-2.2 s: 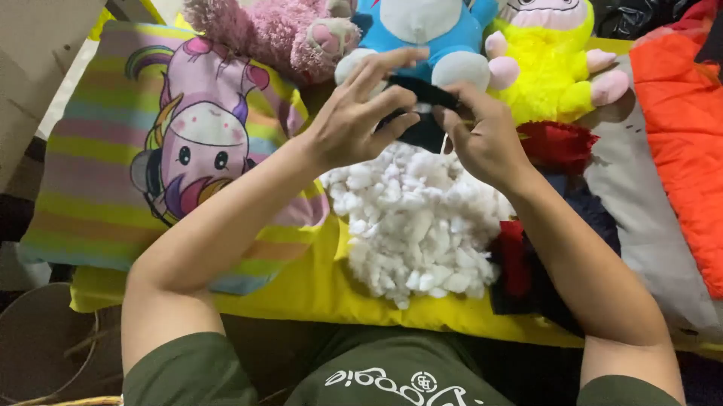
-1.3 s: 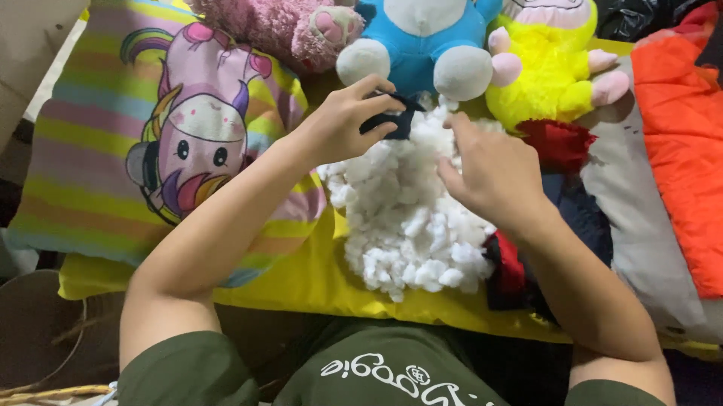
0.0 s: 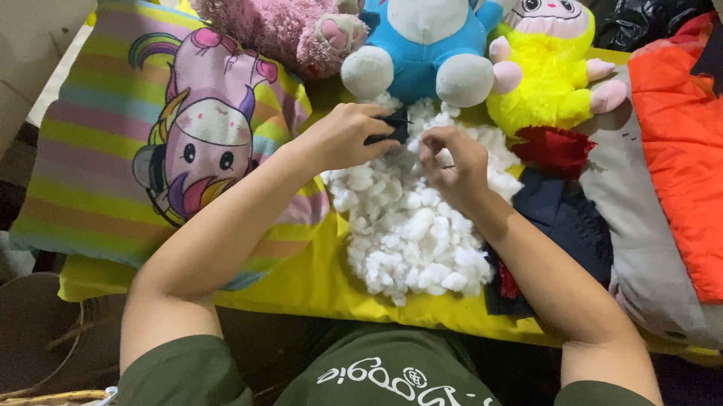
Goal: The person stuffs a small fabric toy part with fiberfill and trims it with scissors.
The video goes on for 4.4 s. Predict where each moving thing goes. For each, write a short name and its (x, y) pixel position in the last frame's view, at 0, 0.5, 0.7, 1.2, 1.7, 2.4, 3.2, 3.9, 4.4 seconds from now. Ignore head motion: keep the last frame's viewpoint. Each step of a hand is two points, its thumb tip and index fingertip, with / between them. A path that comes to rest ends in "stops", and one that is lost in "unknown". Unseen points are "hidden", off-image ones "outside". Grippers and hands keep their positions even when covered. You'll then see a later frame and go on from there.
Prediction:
dark navy fabric pouch: (392, 125) (407, 128) (406, 128) (406, 129) (377, 94) (383, 88) (388, 100) (399, 130) (400, 136)
left hand: (387, 142)/(393, 122) (406, 151)/(413, 133) (407, 151)/(413, 130) (403, 148)/(410, 129) (367, 111)/(379, 82) (376, 103)/(383, 75) (390, 121)/(396, 94) (395, 150)/(413, 123) (399, 148)/(418, 114)
right hand: (417, 135)/(414, 135) (415, 142)/(411, 144) (413, 140)/(404, 139) (404, 146)/(419, 146) (427, 130)/(430, 109) (421, 147)/(416, 119) (425, 135)/(414, 120) (412, 146)/(408, 135) (417, 129)/(417, 135)

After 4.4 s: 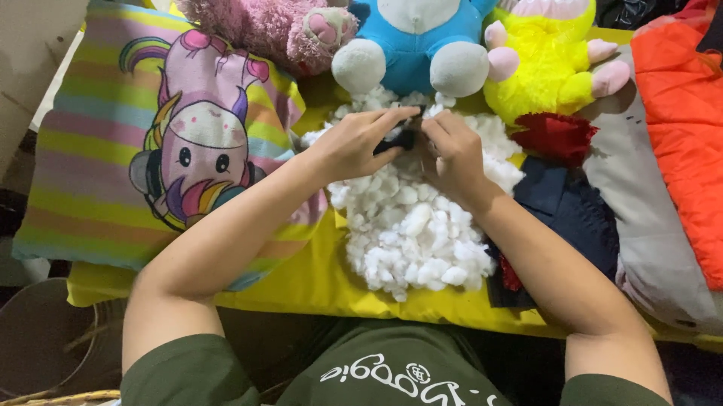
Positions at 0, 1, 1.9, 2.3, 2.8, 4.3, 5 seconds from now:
dark navy fabric pouch: (398, 133) (389, 107) (392, 123) (392, 113) (386, 116) (407, 133) (397, 119)
left hand: (397, 146)/(415, 110) (384, 124)/(396, 84) (392, 139)/(408, 104) (393, 133)/(406, 105) (385, 117)/(388, 106) (387, 149)/(420, 111) (395, 124)/(398, 96)
right hand: (414, 126)/(415, 132) (409, 149)/(415, 134) (417, 122)/(413, 126) (414, 125)/(409, 130) (434, 130)/(415, 128) (401, 148)/(407, 149) (423, 120)/(441, 97)

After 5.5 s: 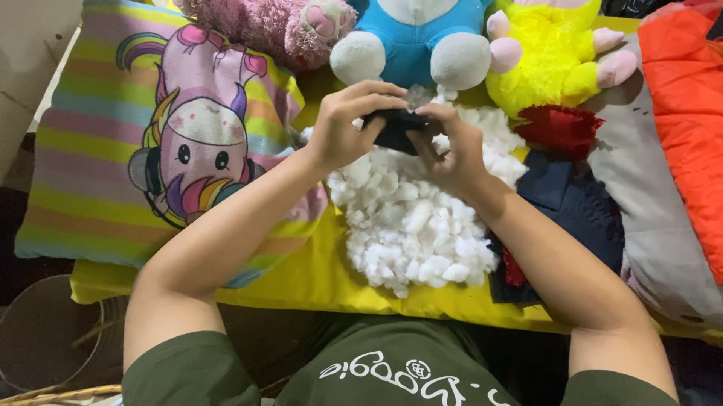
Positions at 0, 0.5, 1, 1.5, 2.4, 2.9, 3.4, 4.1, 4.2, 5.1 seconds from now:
dark navy fabric pouch: (399, 127) (395, 128) (392, 123) (403, 111) (405, 113) (402, 119) (402, 120) (415, 116) (418, 117) (409, 119)
left hand: (386, 107)/(406, 105) (382, 107)/(403, 91) (376, 120)/(394, 79) (389, 125)/(408, 103) (402, 139)/(404, 106) (396, 126)/(399, 103) (401, 124)/(406, 105) (399, 120)/(400, 110) (402, 117)/(403, 107) (382, 97)/(390, 105)
right hand: (409, 131)/(418, 110) (411, 137)/(413, 98) (415, 133)/(423, 86) (422, 130)/(439, 74) (426, 121)/(432, 78) (413, 129)/(416, 121) (410, 142)/(412, 119) (427, 114)/(427, 124) (423, 118)/(426, 127) (416, 130)/(412, 126)

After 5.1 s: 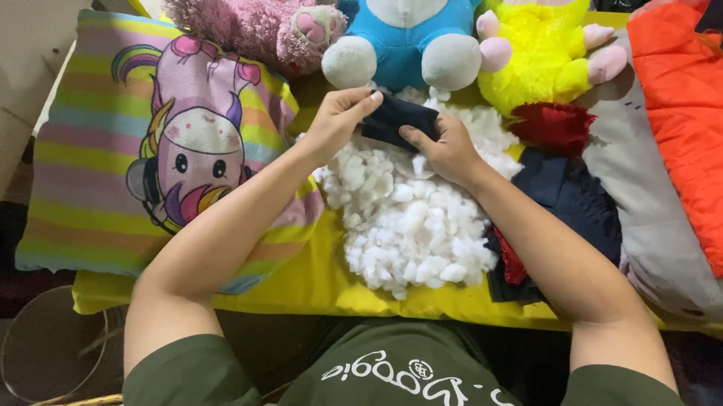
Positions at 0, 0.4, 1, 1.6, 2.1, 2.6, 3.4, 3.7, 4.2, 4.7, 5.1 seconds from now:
dark navy fabric pouch: (399, 120) (404, 119) (413, 117) (405, 119) (417, 91) (387, 107) (477, 95) (595, 128) (562, 134) stops
left hand: (372, 98)/(380, 106) (386, 129)/(386, 115) (389, 113)/(389, 98) (395, 132)/(395, 118) (407, 140)/(404, 84) (381, 103)/(381, 116) (415, 133)/(403, 139) (419, 150)/(425, 141) (421, 153)/(421, 148) stops
right hand: (406, 130)/(402, 127) (409, 128)/(404, 125) (421, 119)/(420, 133) (412, 127)/(413, 128) (426, 112)/(443, 98) (432, 168)/(421, 135) (500, 122)/(500, 85) (598, 146)/(610, 123) (565, 149)/(594, 139) (537, 197)/(537, 188) (559, 182)/(559, 180)

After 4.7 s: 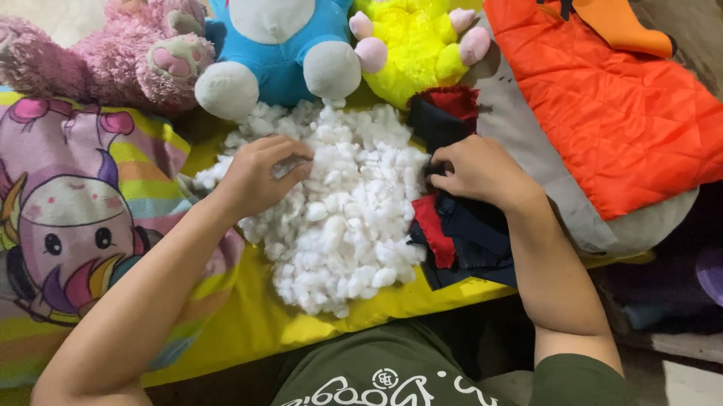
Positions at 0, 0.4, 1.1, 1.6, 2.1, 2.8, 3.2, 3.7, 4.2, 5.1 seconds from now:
dark navy fabric pouch: hidden hidden hidden hidden (446, 153) (526, 121) (490, 125) (353, 135) (345, 149) (319, 148)
left hand: (311, 164)/(310, 159) (309, 164)/(308, 161) (305, 170)/(305, 162) (309, 162)/(308, 162) (305, 170)/(305, 162) (304, 170)/(305, 160) (302, 170)/(303, 161) (315, 166)/(311, 164) (313, 169)/(309, 162) (298, 158)/(298, 149)
right hand: (435, 179)/(435, 169) (448, 162)/(448, 160) (463, 151)/(459, 134) (446, 153)/(434, 145) (444, 173)/(451, 154) (497, 130)/(506, 109) (468, 144)/(496, 110) (341, 155)/(357, 122) (333, 156)/(358, 138) (322, 155)/(338, 131)

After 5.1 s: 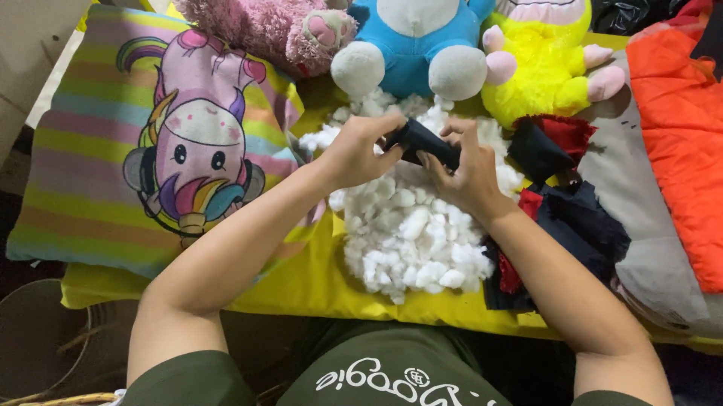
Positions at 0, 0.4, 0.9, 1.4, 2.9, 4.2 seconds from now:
dark navy fabric pouch: (423, 143) (423, 143) (421, 137) (443, 141) (417, 150) (429, 145)
left hand: (400, 146)/(405, 138) (400, 141)/(405, 131) (406, 122)/(388, 102) (421, 164)/(419, 155) (421, 153)/(407, 152) (417, 153)/(402, 159)
right hand: (422, 150)/(445, 132) (438, 137)/(440, 137) (450, 136)/(450, 134) (469, 135)/(467, 146) (432, 163)/(430, 152) (431, 156)/(426, 158)

